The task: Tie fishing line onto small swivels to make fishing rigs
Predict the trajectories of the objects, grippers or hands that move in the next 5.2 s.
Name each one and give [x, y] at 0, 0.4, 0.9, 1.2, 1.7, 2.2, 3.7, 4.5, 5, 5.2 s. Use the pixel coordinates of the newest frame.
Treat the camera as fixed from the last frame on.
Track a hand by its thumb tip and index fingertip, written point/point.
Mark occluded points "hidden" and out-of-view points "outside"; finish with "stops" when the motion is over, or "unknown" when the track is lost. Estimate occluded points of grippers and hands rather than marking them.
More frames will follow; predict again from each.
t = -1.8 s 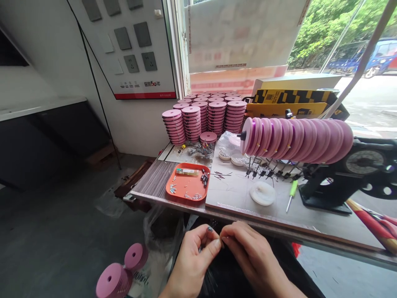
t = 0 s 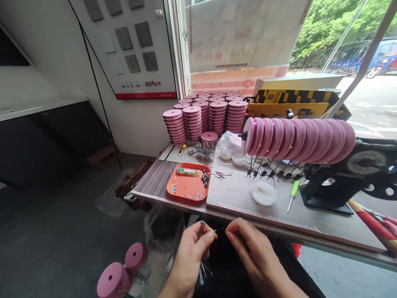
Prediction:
bundle of thin silvery pins: [202, 257] [202, 256] [203, 255] [203, 238] [207, 233] [210, 235] [204, 228] [203, 229] [206, 239] [202, 229]
left hand: [217, 230]/[212, 240] [217, 230]/[213, 240] [217, 229]/[212, 240] [215, 229]/[212, 242] [215, 233]/[217, 244] [213, 234]/[219, 240] [213, 229]/[207, 238] [208, 230]/[210, 241] [214, 236]/[217, 235] [207, 227]/[211, 242]
right hand: [230, 232]/[231, 243] [230, 232]/[231, 243] [231, 232]/[230, 245] [230, 232]/[228, 248] [229, 231]/[229, 249] [229, 230]/[229, 249] [230, 233]/[227, 240] [232, 230]/[226, 238] [230, 234]/[221, 230] [222, 239]/[221, 250]

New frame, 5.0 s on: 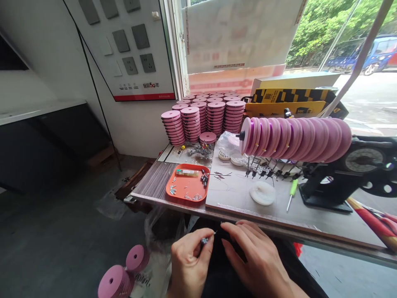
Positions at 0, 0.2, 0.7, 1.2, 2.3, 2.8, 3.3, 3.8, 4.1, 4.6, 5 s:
bundle of thin silvery pins: [204, 241] [199, 231] [189, 250] [177, 247] [200, 234] [173, 193] [156, 169] stops
left hand: [213, 237]/[216, 237] [206, 228]/[210, 244] [193, 220]/[196, 238] [190, 226]/[187, 231] [215, 258]/[206, 259] [165, 169]/[166, 168] [219, 170]/[220, 169] [246, 167]/[242, 161] [252, 173]/[248, 163] [258, 184]/[245, 176] [258, 196]/[236, 176]
right hand: [229, 235]/[220, 231] [221, 241]/[221, 251] [215, 245]/[212, 247] [228, 240]/[224, 253] [237, 248]/[219, 240] [229, 252]/[223, 255] unknown

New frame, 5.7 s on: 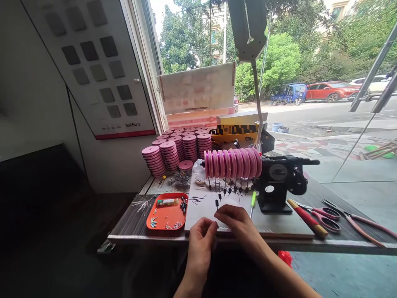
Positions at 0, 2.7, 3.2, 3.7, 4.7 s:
green lighter: [167, 202] [167, 202] [167, 202] [167, 202] [164, 209]
left hand: [219, 220]/[216, 229] [196, 202]/[198, 206] [195, 200]/[196, 204] [193, 204]/[194, 199] [147, 249]/[149, 249]

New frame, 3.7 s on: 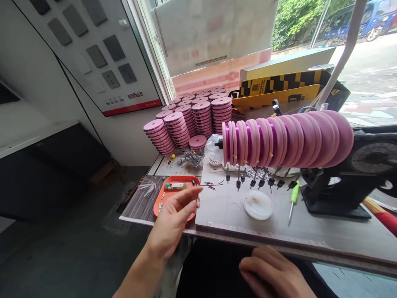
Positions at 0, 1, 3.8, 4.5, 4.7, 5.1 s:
green lighter: [177, 186] [168, 194] [156, 271] [164, 263] stops
thin black sleeve: [203, 187] hidden [148, 266] [157, 269] [157, 270] [159, 268]
left hand: [200, 200]/[201, 190] [145, 249]/[150, 243] [146, 267]/[147, 282] [155, 268]/[159, 281] stops
right hand: [245, 265]/[241, 274] [168, 197]/[170, 190] [158, 280]/[162, 287] [162, 247]/[173, 268] [161, 249]/[174, 268] [162, 248]/[171, 275]

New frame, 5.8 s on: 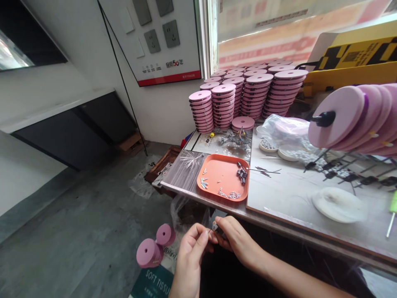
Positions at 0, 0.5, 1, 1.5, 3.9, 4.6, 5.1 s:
green lighter: [219, 229] [221, 226] [211, 225] [214, 226] [255, 190] [273, 188] [273, 188]
left hand: [209, 229]/[212, 241] [207, 228]/[211, 239] [200, 227]/[204, 235] [207, 227]/[209, 234] [219, 166]/[222, 165] [217, 177]/[220, 182] [227, 168]/[227, 174]
right hand: [214, 214]/[219, 238] [219, 208]/[227, 243] [208, 210]/[212, 230] [212, 213]/[215, 234] [270, 189]/[255, 186] [280, 224]/[270, 214] [391, 241]/[366, 231]

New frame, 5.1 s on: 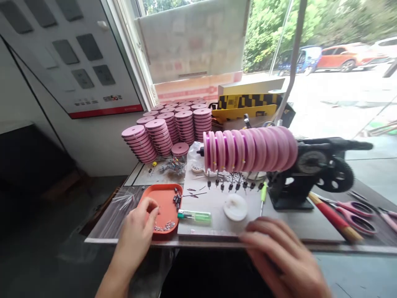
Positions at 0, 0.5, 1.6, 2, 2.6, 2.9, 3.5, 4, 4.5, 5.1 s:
thin black sleeve: hidden [209, 257] [207, 284] [206, 294] outside outside outside outside outside outside
left hand: [159, 209]/[161, 216] [209, 260]/[204, 255] outside outside outside outside outside outside outside outside
right hand: [249, 250]/[236, 248] [269, 198]/[266, 198] outside [216, 292]/outside [214, 297]/outside [213, 297]/outside [213, 296]/outside [213, 297]/outside [213, 297]/outside outside

